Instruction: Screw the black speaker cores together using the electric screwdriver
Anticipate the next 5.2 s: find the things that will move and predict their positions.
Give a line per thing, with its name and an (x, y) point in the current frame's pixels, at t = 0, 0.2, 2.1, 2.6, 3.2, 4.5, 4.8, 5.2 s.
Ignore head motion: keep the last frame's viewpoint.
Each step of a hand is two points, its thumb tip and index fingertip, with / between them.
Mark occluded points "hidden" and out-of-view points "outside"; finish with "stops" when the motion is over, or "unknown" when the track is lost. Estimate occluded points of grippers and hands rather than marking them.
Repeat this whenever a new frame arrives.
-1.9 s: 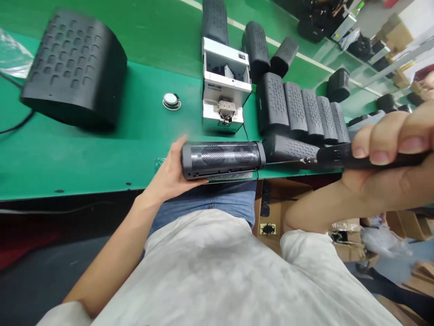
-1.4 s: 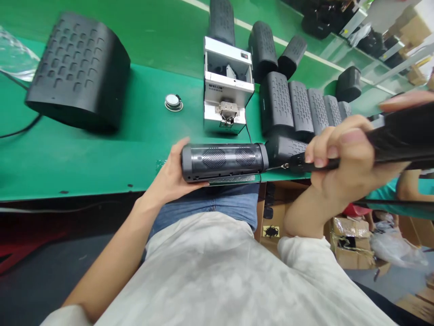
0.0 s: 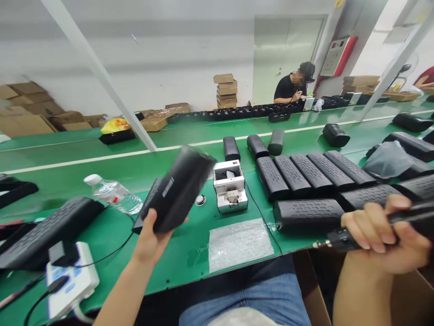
black electric screwdriver: (383, 228) (360, 234) hidden hidden (258, 163) (228, 167) (231, 183) (179, 196)
black speaker core: (182, 188) (181, 150) (208, 160) stops
black speaker core: hidden hidden (250, 172) (242, 233) (242, 240) (240, 241) stops
left hand: (160, 205)/(171, 199) (180, 158)/(182, 165) (238, 226)/(225, 183) (219, 254)/(227, 231) (227, 269)/(211, 224) (232, 272)/(212, 224) (233, 273)/(214, 225) (233, 271)/(215, 227)
right hand: (397, 222)/(397, 210) (354, 226)/(351, 220) unknown

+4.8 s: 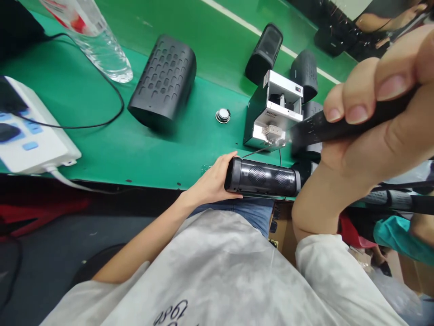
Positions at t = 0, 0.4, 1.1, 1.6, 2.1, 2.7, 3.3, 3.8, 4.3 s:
black electric screwdriver: (363, 116) (333, 82) (292, 103) (394, 96) (404, 74) (398, 103) (355, 90) (352, 105) (408, 87)
right hand: (407, 21)/(407, 12) (287, 66)/(321, 38) (248, 93)/(273, 90) (406, 47)/outside (367, 54)/(389, 45) (388, 72)/outside (300, 105)/(304, 96) (323, 121)/(301, 100) (419, 52)/outside

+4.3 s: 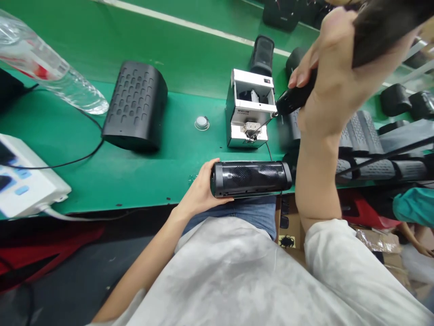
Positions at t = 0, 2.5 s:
black electric screwdriver: (353, 53) (342, 68)
right hand: (347, 13)/outside (325, 31)/(359, 28)

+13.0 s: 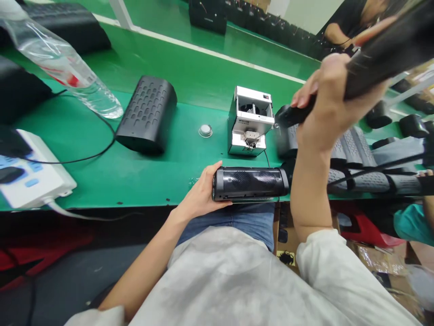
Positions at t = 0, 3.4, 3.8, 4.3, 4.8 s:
black electric screwdriver: (356, 74) hidden (280, 185) stops
black speaker core: (250, 183) (212, 29) (220, 55) (224, 60) (236, 66)
left hand: (229, 201)/(222, 161) (192, 63)/(174, 68) (223, 76)/(201, 59) (214, 89)/(194, 66) (161, 116)/(146, 118)

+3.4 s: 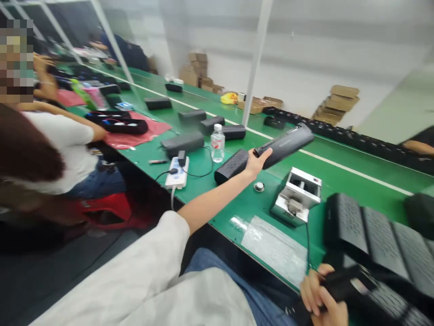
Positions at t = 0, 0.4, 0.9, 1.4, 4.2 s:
black electric screwdriver: hidden (318, 269) (320, 270) (319, 270) (366, 191)
black speaker core: (283, 146) (286, 149) (288, 152) (294, 156) (294, 156)
black speaker core: (231, 167) (231, 167) (231, 167) (240, 166) (277, 235)
left hand: (269, 150)/(258, 149) (286, 156)/(275, 145) (277, 162)/(269, 147) (240, 168)/(231, 166) (254, 253)/(260, 206)

